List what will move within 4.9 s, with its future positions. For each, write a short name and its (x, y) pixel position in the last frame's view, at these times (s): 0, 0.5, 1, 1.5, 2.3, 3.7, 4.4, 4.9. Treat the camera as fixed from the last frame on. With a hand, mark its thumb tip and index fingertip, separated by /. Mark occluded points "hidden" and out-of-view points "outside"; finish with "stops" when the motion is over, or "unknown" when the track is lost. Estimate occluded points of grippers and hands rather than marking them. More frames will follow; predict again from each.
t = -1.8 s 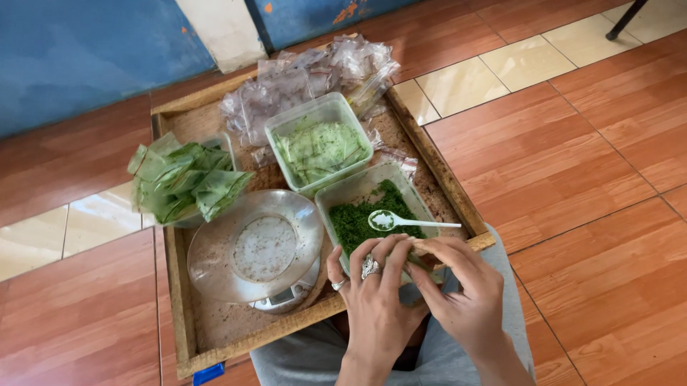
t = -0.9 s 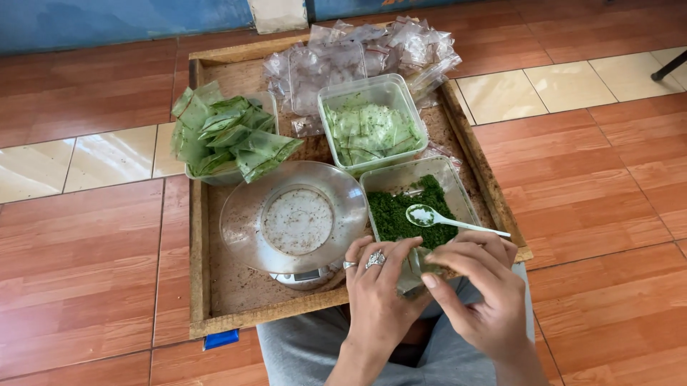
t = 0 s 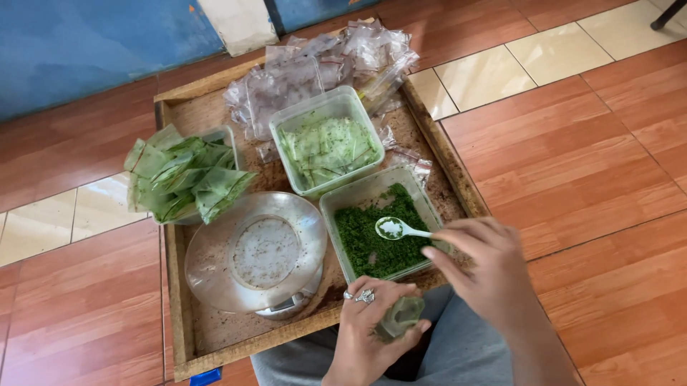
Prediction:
small clear zip bag: (399, 318) (394, 314) (387, 316) (387, 313) (394, 311) (368, 253) (377, 216) (363, 226)
white plastic spoon: (419, 233) (415, 225) (412, 218) (382, 231) (403, 229) (449, 220) (414, 243) (400, 251)
left hand: (431, 322)/(417, 285) (427, 321)/(413, 289) (418, 327)/(407, 292) (416, 325)/(406, 282) (424, 327)/(412, 283) (396, 252)/(361, 217) (405, 215)/(367, 175) (391, 226)/(360, 189)
right hand: (425, 257)/(430, 239) (433, 232)/(432, 235) (438, 218)/(418, 207) (386, 231)/(384, 233) (428, 226)/(407, 229) (456, 221)/(451, 220) (422, 246)/(425, 248) (409, 250)/(403, 251)

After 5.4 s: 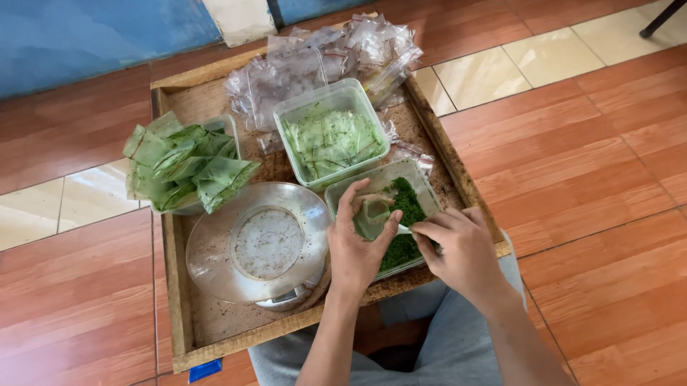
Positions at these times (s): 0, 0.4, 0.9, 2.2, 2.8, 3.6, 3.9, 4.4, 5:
small clear zip bag: (371, 216) (377, 215) (394, 222) (387, 222) (372, 218) (372, 214) (374, 215) (385, 219) (386, 223)
white plastic spoon: (408, 229) (434, 222) (457, 197) (432, 206) (416, 236) (431, 225) (444, 218) (453, 188) (426, 208)
left hand: (400, 214)/(368, 178) (403, 215)/(370, 178) (415, 231)/(382, 177) (412, 230)/(374, 173) (392, 212)/(368, 175) (399, 215)/(367, 176) (403, 219)/(369, 177) (406, 225)/(380, 180) (408, 226)/(381, 181)
right hand: (414, 234)/(412, 236) (440, 224)/(434, 222) (481, 204)/(471, 196) (449, 210)/(441, 211) (428, 238)/(425, 244) (442, 227)/(432, 225) (454, 221)/(446, 215) (470, 196)/(465, 191) (447, 210)/(435, 213)

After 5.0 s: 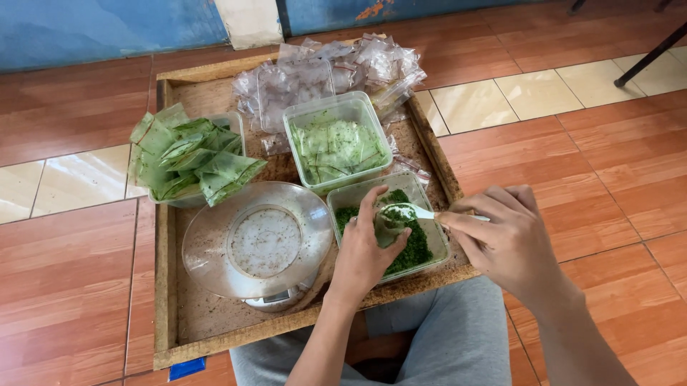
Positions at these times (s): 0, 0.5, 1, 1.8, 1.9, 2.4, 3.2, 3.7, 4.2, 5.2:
small clear zip bag: (388, 227) (388, 226) (387, 226) (377, 222) (377, 222) (375, 221) (371, 220) (372, 220) (370, 220) (389, 227)
white plastic spoon: (429, 214) (433, 212) (443, 204) (412, 225) (411, 227) (392, 256) (416, 223) (416, 245) (433, 232) (436, 210)
left hand: (408, 232)/(387, 187) (408, 231)/(386, 185) (406, 231)/(385, 185) (404, 217)/(375, 182) (404, 216)/(376, 181) (401, 214)/(371, 179) (396, 213)/(364, 179) (398, 213)/(366, 178) (401, 218)/(366, 179) (413, 232)/(383, 184)
right hand: (448, 218)/(438, 220) (452, 216)/(445, 220) (466, 217)/(459, 212) (430, 232)/(424, 235) (432, 232)/(420, 237) (401, 252)/(395, 255) (434, 228)/(425, 228) (430, 247)/(421, 250) (444, 234)/(436, 235) (457, 219)/(449, 212)

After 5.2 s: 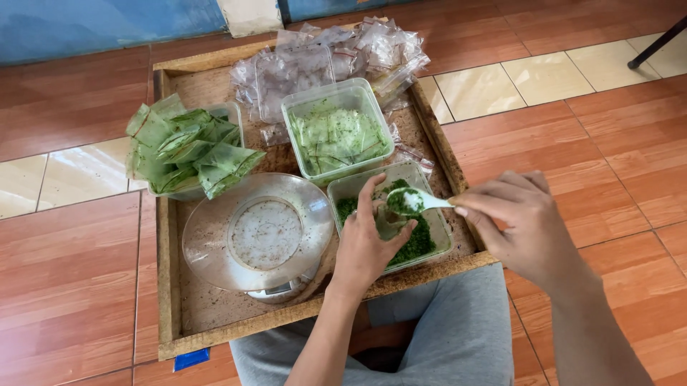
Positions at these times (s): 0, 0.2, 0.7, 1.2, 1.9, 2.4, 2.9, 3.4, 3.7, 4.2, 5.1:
small clear zip bag: (390, 221) (390, 222) (388, 221) (375, 214) (410, 214) (389, 210) (378, 222) (373, 216) (375, 219) (356, 224) (371, 214)
white plastic spoon: (438, 203) (433, 212) (428, 215) (457, 205) (474, 214) (465, 218) (457, 220) (455, 221) (450, 226) (434, 233) (407, 237)
left hand: (414, 225)/(383, 176) (415, 226)/(383, 175) (413, 225)/(382, 176) (400, 210)/(373, 173) (444, 232)/(420, 169) (423, 218)/(409, 188) (377, 186)/(382, 165) (406, 231)/(400, 210) (412, 233)/(404, 213) (346, 210)/(351, 196) (406, 214)/(394, 202)
right hand: (459, 212)/(451, 205) (456, 214)/(445, 221) (456, 216)/(442, 223) (477, 216)/(475, 212) (488, 218)/(483, 218) (481, 222)/(476, 221) (473, 227)/(468, 224) (469, 227)/(464, 223) (462, 231)/(456, 231) (449, 237)/(445, 238) (415, 234)/(412, 238)

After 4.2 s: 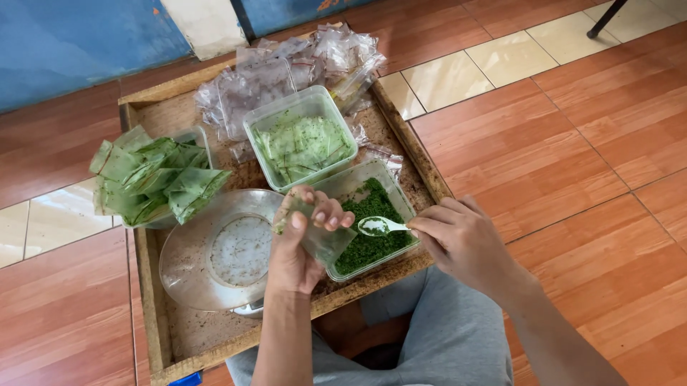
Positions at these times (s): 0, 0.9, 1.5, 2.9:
small clear zip bag: (318, 231) (335, 218) (353, 216) (342, 217)
white plastic spoon: (400, 227) (378, 235) (420, 194) (390, 235)
left hand: (304, 218)/(311, 204) (368, 213)/(355, 203) (379, 221)/(357, 181) (372, 208)/(361, 186)
right hand: (414, 229)/(411, 231) (385, 231)/(383, 235) (441, 196)/(438, 195) (414, 244)/(410, 228)

